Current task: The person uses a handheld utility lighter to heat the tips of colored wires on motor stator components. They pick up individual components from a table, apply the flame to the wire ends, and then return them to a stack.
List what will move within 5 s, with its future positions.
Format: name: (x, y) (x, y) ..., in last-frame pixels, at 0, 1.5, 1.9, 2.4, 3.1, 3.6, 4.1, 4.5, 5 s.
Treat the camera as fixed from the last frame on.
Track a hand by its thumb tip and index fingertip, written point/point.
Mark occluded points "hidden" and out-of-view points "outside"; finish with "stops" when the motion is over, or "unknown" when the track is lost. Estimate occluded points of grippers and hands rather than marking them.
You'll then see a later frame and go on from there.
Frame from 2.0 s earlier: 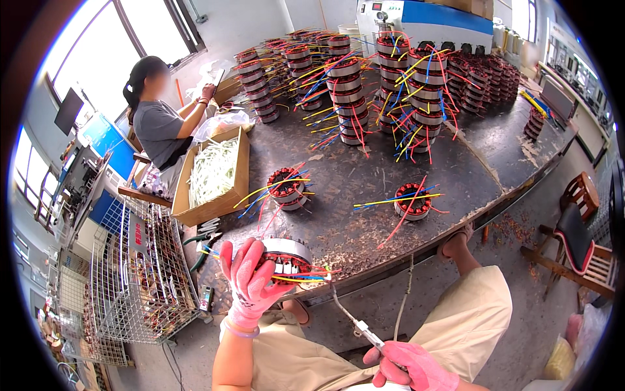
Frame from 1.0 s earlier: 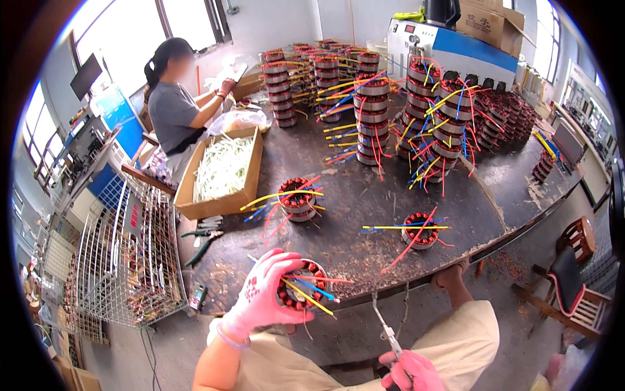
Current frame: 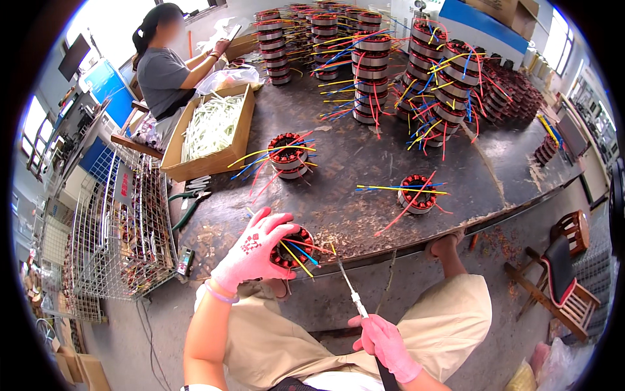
handheld gas torch lighter: (361, 309) (355, 330) (353, 330) (353, 329) (353, 329) (353, 329) (376, 318) (394, 312) (375, 309)
left hand: (290, 274)/(297, 229) (288, 255)/(277, 227) (288, 255)/(277, 229) (290, 257)/(275, 230) (291, 257)/(275, 230) (291, 258)/(275, 229) (300, 271)/(271, 212) (298, 293)/(279, 218) (292, 273)/(294, 225)
right hand: (366, 320)/(350, 322) (373, 338)/(346, 350) (371, 338)/(344, 350) (371, 338)/(345, 350) (371, 338)/(345, 350) (370, 338)/(344, 350) (391, 328)/(365, 341) (404, 320)/(380, 330) (377, 323)/(363, 322)

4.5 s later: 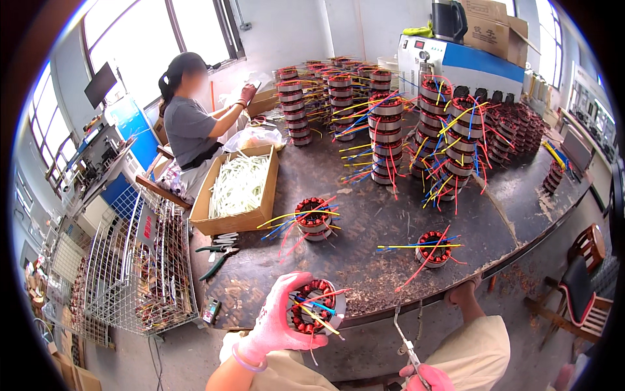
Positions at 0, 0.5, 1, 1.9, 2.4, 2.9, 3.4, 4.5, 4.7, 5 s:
handheld gas torch lighter: (413, 358) (396, 357) (382, 354) stops
left hand: (325, 343)/(308, 277) (317, 325)/(320, 282) (318, 324)/(327, 282) (313, 326)/(325, 283) stops
right hand: (423, 364)/(400, 374) (397, 369)/(383, 369) (388, 362)/(372, 368) (386, 363)/(371, 367) stops

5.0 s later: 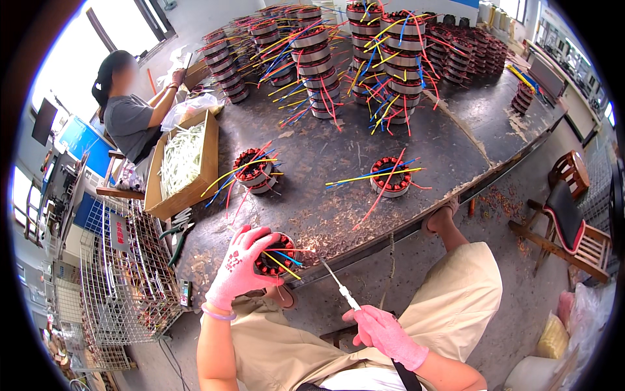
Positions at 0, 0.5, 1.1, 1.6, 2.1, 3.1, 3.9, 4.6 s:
handheld gas torch lighter: (352, 301) (352, 301) (357, 298) (409, 281) (417, 280) stops
motor stator with colored wires: (273, 255) (273, 255) (270, 258) (228, 162) (246, 158) stops
left hand: (278, 283)/(276, 236) (277, 283)/(275, 236) (278, 283)/(274, 238) (243, 178)/(225, 146) (256, 173)/(240, 141) (257, 172)/(238, 145) (257, 169)/(242, 144) (256, 174)/(241, 142)
right hand: (358, 312)/(345, 319) (358, 311)/(344, 319) (365, 309)/(351, 316) (419, 293)/(399, 298) (425, 290)/(404, 296) stops

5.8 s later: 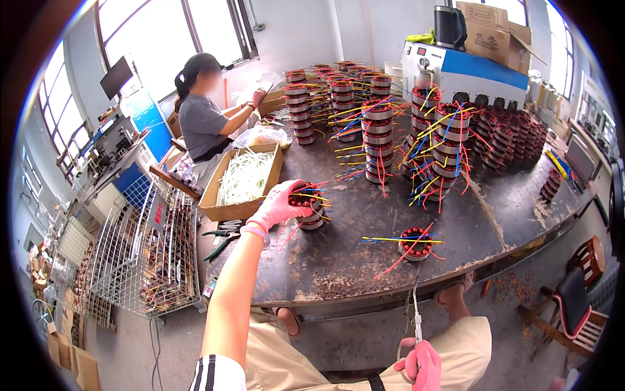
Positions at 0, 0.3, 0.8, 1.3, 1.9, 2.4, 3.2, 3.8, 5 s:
handheld gas torch lighter: (418, 331) (419, 333) (438, 331) (428, 334) (367, 346) (364, 349) (353, 350) stops
motor stator with colored wires: (415, 244) (415, 244) (415, 244) (367, 265) (297, 280) (298, 277) (298, 277) (301, 274) (304, 273)
left hand: (309, 214)/(303, 184) (300, 211)/(294, 178) (411, 267)/(406, 225) (369, 289)/(369, 240) (305, 302)/(305, 259) (311, 302)/(305, 256) (301, 301)/(300, 256) (302, 299)/(305, 254) (300, 298)/(307, 257)
right hand: (424, 340)/(402, 344) (424, 341)/(402, 344) (445, 338)/(425, 345) (436, 345)/(420, 355) (370, 357)/(357, 359) (367, 358)/(354, 362) (357, 358)/(345, 364) stops

